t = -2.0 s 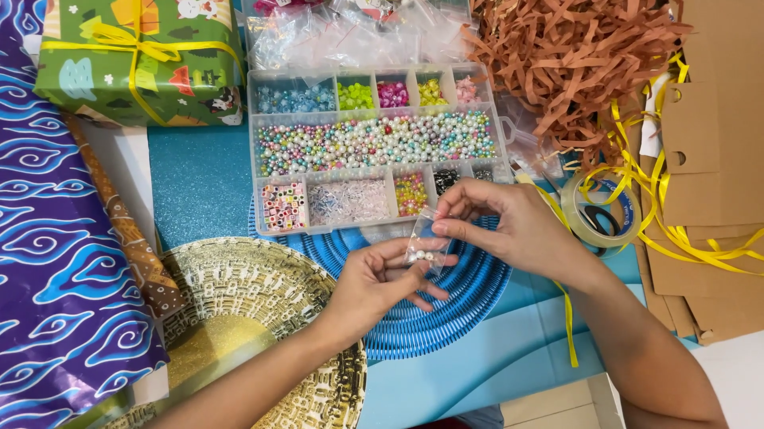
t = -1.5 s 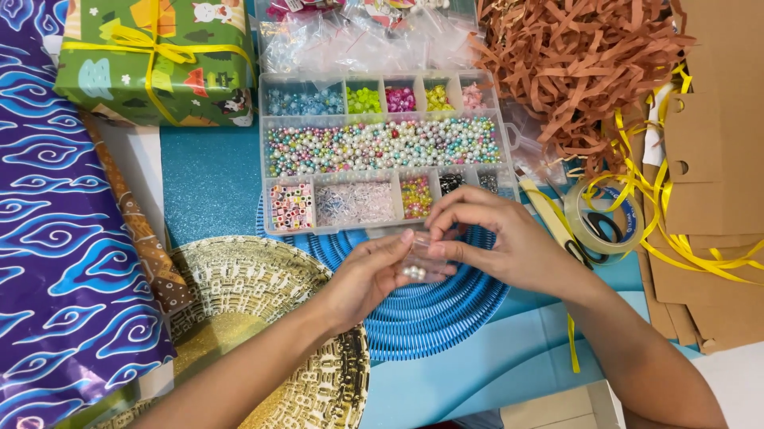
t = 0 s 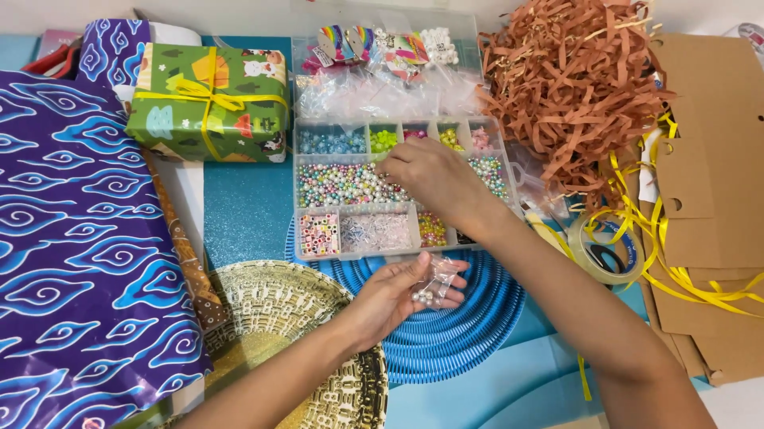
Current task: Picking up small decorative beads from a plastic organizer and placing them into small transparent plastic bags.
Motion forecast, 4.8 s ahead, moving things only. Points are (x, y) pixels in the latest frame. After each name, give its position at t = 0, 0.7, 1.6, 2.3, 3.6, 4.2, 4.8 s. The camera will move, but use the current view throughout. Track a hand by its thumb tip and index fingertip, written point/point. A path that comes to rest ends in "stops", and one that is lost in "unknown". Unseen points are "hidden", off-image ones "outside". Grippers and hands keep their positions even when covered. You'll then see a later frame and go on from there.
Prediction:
right hand: (386, 181)/(389, 173) (376, 187)/(378, 181) (449, 257)/(443, 245) (459, 244)/(449, 245) (425, 187)/(419, 180) (425, 192)/(424, 179) (450, 256)/(442, 251)

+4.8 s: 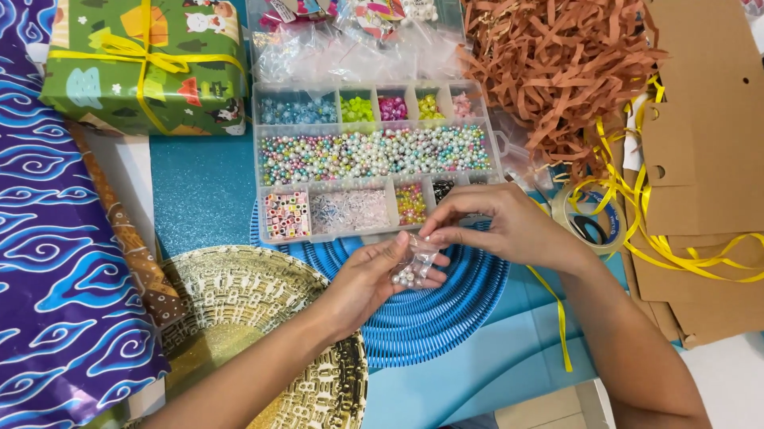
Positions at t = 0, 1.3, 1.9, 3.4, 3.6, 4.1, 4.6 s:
right hand: (430, 236)/(422, 231) (384, 146)/(382, 143) (405, 186)/(405, 173) (426, 234)/(425, 239) (429, 214)/(431, 227) (391, 156)/(396, 147) (393, 152)/(395, 148)

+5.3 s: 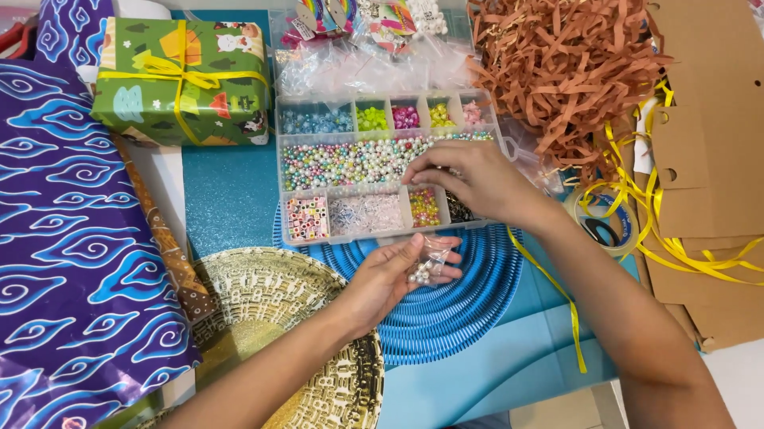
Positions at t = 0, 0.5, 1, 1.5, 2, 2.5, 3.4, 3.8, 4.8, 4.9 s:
right hand: (413, 179)/(406, 179) (397, 162)/(400, 157) (399, 166)/(396, 161) (402, 176)/(402, 172) (449, 241)/(442, 233) (409, 168)/(404, 161) (435, 225)/(429, 204) (446, 244)/(438, 224) (439, 258)/(439, 239) (443, 252)/(440, 229)

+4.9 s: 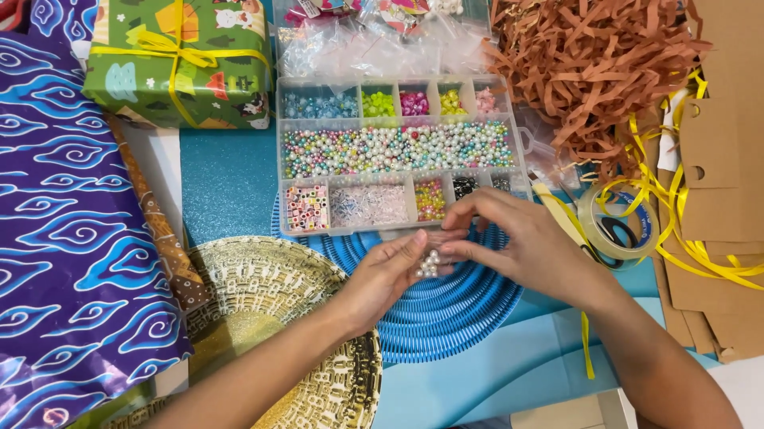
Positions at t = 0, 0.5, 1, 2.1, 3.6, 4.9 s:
small clear zip bag with white beads: (432, 256) (434, 260) (432, 259) (441, 245) stops
left hand: (424, 229)/(458, 237) (430, 239)/(457, 241) (430, 237)/(459, 243) (437, 257)/(451, 250) (431, 252)/(453, 245) (442, 270)/(453, 246)
right hand: (447, 249)/(445, 225) (447, 242)/(444, 231) (443, 245)/(440, 241) (453, 236)/(452, 228) (456, 231)/(456, 226) (457, 230)/(454, 223)

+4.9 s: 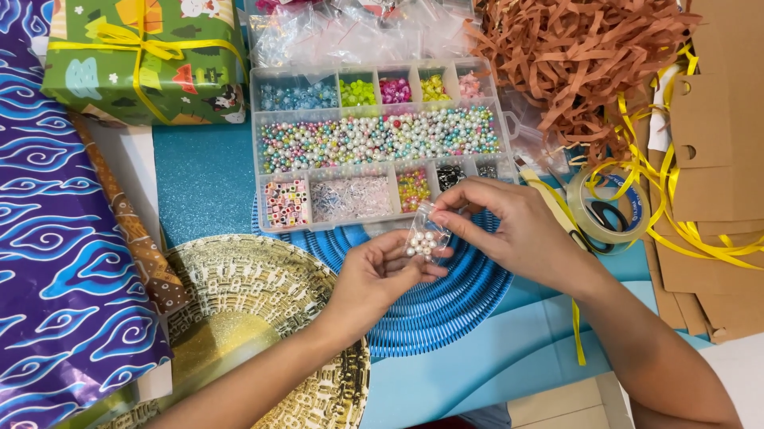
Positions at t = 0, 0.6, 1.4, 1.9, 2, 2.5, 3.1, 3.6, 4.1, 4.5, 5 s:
small clear zip bag with white beads: (426, 232) (444, 246) (462, 275) stops
small empty clear zip bag: hidden hidden hidden (415, 23) (414, 23) (431, 223) (434, 244) (462, 284) (446, 267) (430, 256) (418, 261)
left hand: (427, 263)/(437, 237) (451, 288)/(434, 243) (418, 257)/(420, 234) (417, 263)/(424, 240) (417, 262)/(426, 242) (417, 256)/(444, 220) (430, 256)/(442, 231) (474, 329)/(479, 253) (464, 304)/(448, 240) (462, 290)/(435, 232) (448, 273)/(419, 238)
right hand: (439, 221)/(437, 214) (460, 247)/(443, 232) (467, 175)/(463, 171) (424, 32)/(403, 8) (416, 19)/(405, 8) (445, 241)/(454, 231) (448, 260)/(455, 216) (449, 283)/(443, 287) (448, 260)/(441, 274) (458, 233)/(443, 208) (444, 255)/(446, 244)

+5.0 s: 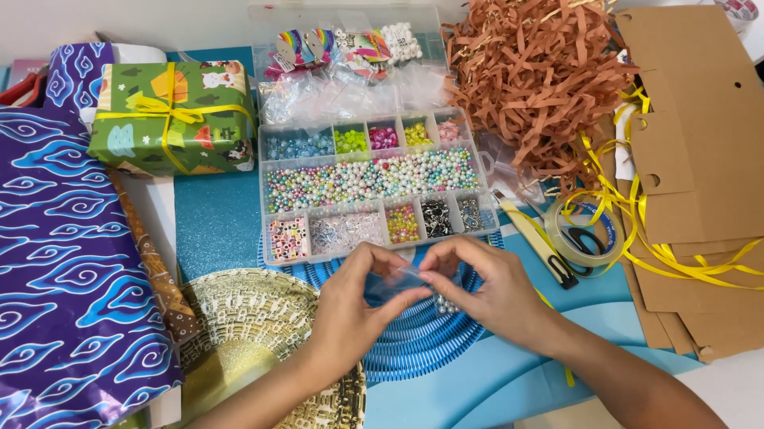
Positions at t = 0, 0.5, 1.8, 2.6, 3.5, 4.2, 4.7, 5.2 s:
small empty clear zip bag: (400, 286) (414, 293) (408, 316) (410, 299) (413, 293) (409, 293) (417, 291) (419, 291)
left hand: (427, 295)/(401, 265) (415, 286)/(415, 281) (414, 295)/(433, 300) (410, 288)/(433, 275) (406, 276)/(434, 277) (401, 268)/(431, 263) (407, 272)/(437, 270) (407, 271)/(438, 271)
right hand: (423, 279)/(424, 269) (425, 284)/(422, 270) (425, 297)/(419, 291) (419, 291)/(410, 300) (420, 272)/(421, 283) (299, 224)/(289, 227) (351, 140)/(334, 128) (347, 158)/(344, 146)

